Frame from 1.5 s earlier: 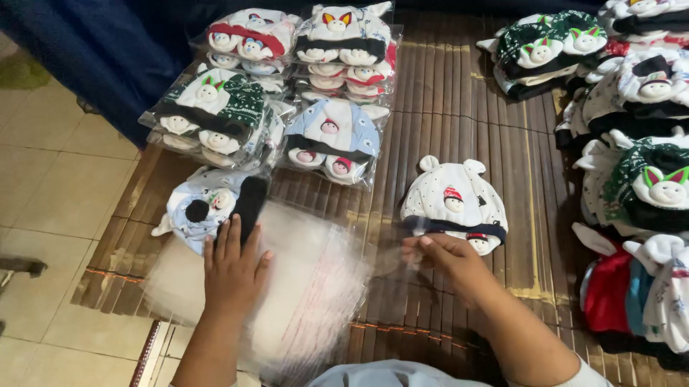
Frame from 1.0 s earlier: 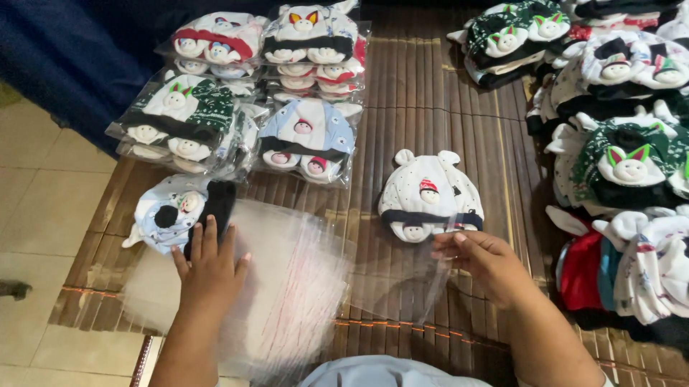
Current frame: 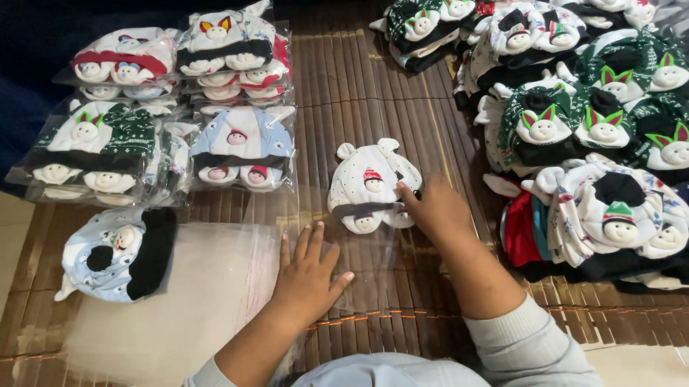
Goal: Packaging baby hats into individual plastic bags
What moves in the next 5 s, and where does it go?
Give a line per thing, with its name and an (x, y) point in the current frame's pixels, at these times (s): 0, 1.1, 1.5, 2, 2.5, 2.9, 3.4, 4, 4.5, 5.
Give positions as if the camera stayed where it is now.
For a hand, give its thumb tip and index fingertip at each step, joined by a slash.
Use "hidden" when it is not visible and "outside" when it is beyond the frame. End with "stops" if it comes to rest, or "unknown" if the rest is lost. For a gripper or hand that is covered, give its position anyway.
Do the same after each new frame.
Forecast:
white speckled baby hat with booties: (374, 187) (431, 200) (425, 194) (409, 188) (417, 191) (425, 183) (458, 174) (448, 176) (451, 175) (464, 171)
clear plastic bag: (323, 253) (328, 249) (332, 247) (329, 246) (326, 247) (327, 244) (359, 204) (372, 184) (367, 177) (367, 166)
left hand: (349, 276)/(332, 250) (384, 258)/(367, 243) (392, 260)/(399, 223) (393, 260)/(386, 241) (394, 260)/(394, 231) (395, 261)/(403, 229) (390, 262)/(416, 235) (382, 242)/(410, 221) (382, 243)/(387, 232) (371, 216)/(375, 207)
right hand: (402, 189)/(429, 191) (437, 199)/(469, 181) (432, 205)/(449, 170) (404, 217)/(399, 200) (411, 243)/(402, 219) (428, 226)/(415, 210) (464, 207)/(446, 192) (458, 218)/(446, 193) (447, 212)/(450, 191) (461, 205)/(468, 187)

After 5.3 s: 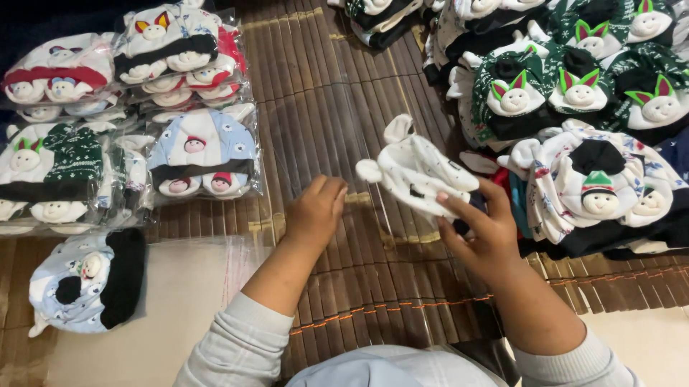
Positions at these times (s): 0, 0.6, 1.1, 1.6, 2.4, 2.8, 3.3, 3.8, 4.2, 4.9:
white speckled baby hat with booties: (425, 175) (400, 212) (397, 190) (388, 197) (393, 184) (372, 168) (356, 150) (359, 168) (363, 162) (358, 176)
clear plastic bag: (328, 145) (345, 159) (337, 156) (346, 154) (345, 162) (368, 160) (361, 164) (359, 178) (374, 179) (373, 193)
left hand: (345, 193)/(343, 188) (356, 198)/(354, 196) (372, 186)/(369, 188) (389, 211)/(381, 194) (391, 207)/(394, 178) (406, 213)/(413, 184) (423, 224)/(431, 194) (425, 231)/(427, 195) (402, 216)/(387, 177) (359, 200)/(340, 166)
right hand: (439, 218)/(440, 195) (418, 243)/(409, 222) (405, 231)/(402, 209) (399, 239)/(385, 231) (404, 236)/(392, 218) (401, 224)/(398, 210) (363, 201)/(352, 172) (377, 197)/(362, 176) (396, 214)/(411, 193) (371, 237)/(361, 203)

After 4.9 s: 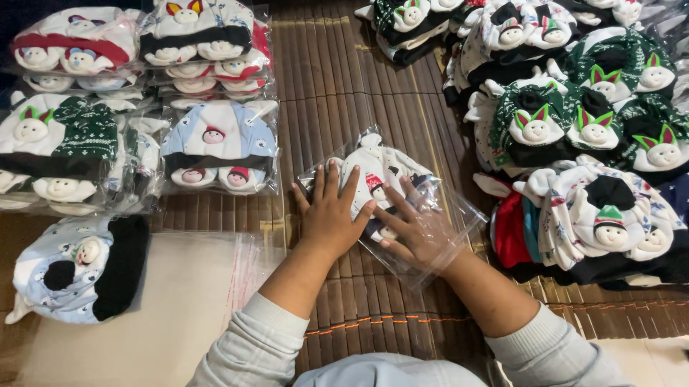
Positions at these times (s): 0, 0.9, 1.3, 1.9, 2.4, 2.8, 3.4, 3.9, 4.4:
white speckled baby hat with booties: (375, 181) (367, 179) (365, 180) (363, 184) (362, 185) (362, 187) (361, 189) (359, 189) (365, 189)
clear plastic bag: (388, 199) (380, 196) (378, 197) (379, 201) (376, 202) (370, 205) (363, 218) (359, 216) (365, 216)
left hand: (373, 205)/(356, 169) (365, 204)/(350, 167) (362, 200)/(348, 166) (330, 214)/(300, 186) (337, 234)/(309, 203) (317, 229)/(302, 199) (358, 198)/(352, 163) (356, 202)/(351, 164) (352, 194)/(353, 159)
right hand: (382, 243)/(374, 208) (368, 241)/(359, 209) (388, 246)/(380, 211) (480, 212)/(472, 209) (451, 206)/(447, 208) (441, 232)/(442, 221) (364, 192)/(358, 164) (362, 194)/(359, 165) (376, 198)/(392, 161)

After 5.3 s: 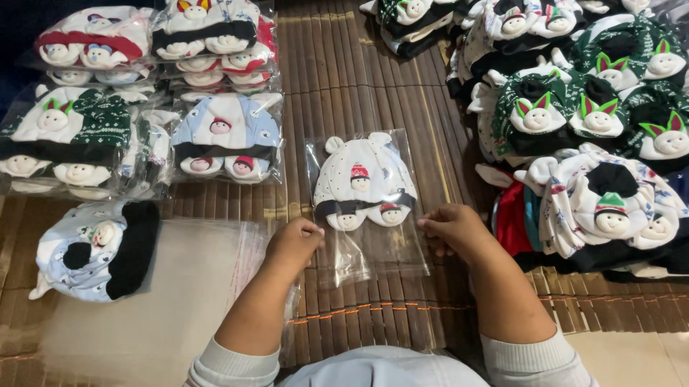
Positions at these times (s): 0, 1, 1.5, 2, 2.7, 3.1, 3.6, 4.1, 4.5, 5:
clear plastic bag: (366, 201) (362, 199) (361, 200) (360, 201) (371, 185) (374, 182) (369, 183) (367, 190) stops
left hand: (319, 238)/(318, 234) (307, 226)/(309, 222) (310, 229)/(309, 224) (307, 232)/(307, 224) (320, 232)/(322, 218) (323, 216)/(317, 199) (313, 215)/(306, 194) (343, 186)/(338, 162) (364, 179)/(355, 150) (362, 182)/(353, 154)
right hand: (422, 226)/(425, 224) (427, 221)/(426, 217) (420, 221)/(419, 222) (419, 223)/(417, 223) (429, 227)/(429, 222) (429, 218)/(429, 219) (428, 217)/(430, 218) (401, 175)/(409, 160) (368, 180)/(364, 151) (363, 182)/(360, 154)

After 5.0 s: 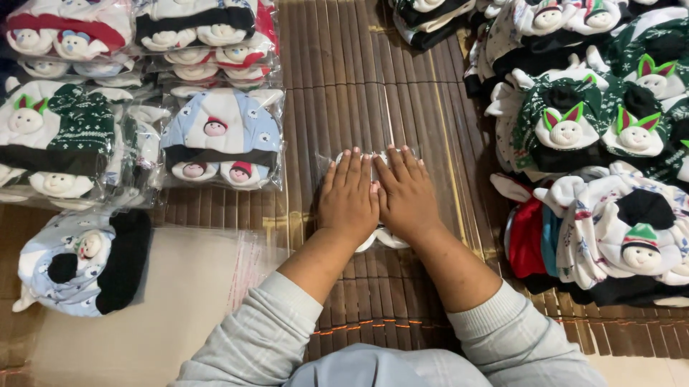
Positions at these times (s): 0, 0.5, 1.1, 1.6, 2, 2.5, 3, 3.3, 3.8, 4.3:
white speckled baby hat with booties: (376, 196) (375, 200) (373, 200) (372, 197) (371, 198) (375, 200) (371, 214) (373, 218) (357, 214) (236, 127)
clear plastic bag: (376, 196) (375, 200) (373, 200) (372, 197) (371, 198) (375, 200) (371, 214) (373, 218) (357, 212) (236, 127)
left hand: (375, 186)/(367, 155) (373, 188)/(365, 157) (372, 188)/(363, 157) (357, 175)/(349, 146) (337, 170)/(341, 149) (315, 212)/(308, 206) (340, 206)/(346, 206) (345, 216)/(335, 209) (327, 209)/(321, 195) (195, 113)/(183, 102)
right hand: (376, 187)/(375, 156) (374, 189)/(374, 158) (380, 188)/(377, 158) (378, 178)/(388, 145) (383, 180)/(382, 147) (355, 258)/(349, 201) (351, 278)/(344, 222) (352, 287)/(350, 227) (383, 250)/(380, 201) (387, 232)/(385, 198)

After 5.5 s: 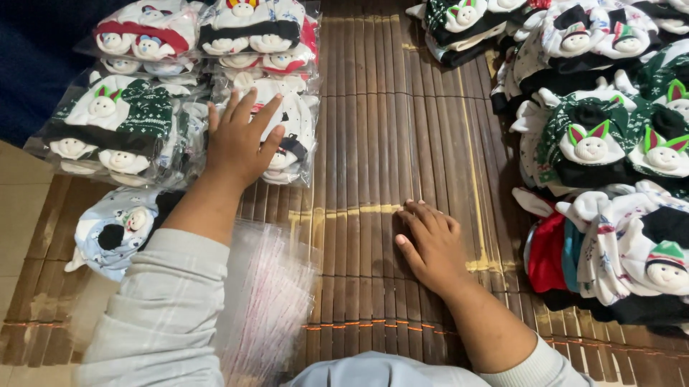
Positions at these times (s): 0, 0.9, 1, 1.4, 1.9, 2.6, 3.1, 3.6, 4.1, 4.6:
dark green baby hat with bunny booties: (469, 13) (469, 13) (469, 13) (469, 13) (480, 8) outside outside (398, 123) (422, 194) (415, 229)
white bootie with green and red print: hidden hidden hidden hidden hidden hidden (459, 40) (465, 75) (467, 84) (467, 84)
left hand: (282, 129)/(280, 98) (367, 192)/(369, 141) (397, 201)/(402, 153) (413, 206)/(415, 167) (411, 212)/(411, 177) (408, 214)/(412, 179) (419, 210)/(413, 177) (395, 188)/(379, 166) (370, 191)/(378, 193) (397, 267)/(418, 238)
right hand: (396, 239)/(398, 213) (397, 238)/(401, 215) (405, 231)/(406, 209) (462, 97)/(474, 95) (506, 3)/(527, 27) (500, 2)/outside outside (426, 109)/(442, 112) (440, 228)/(447, 221) (443, 259)/(448, 254)

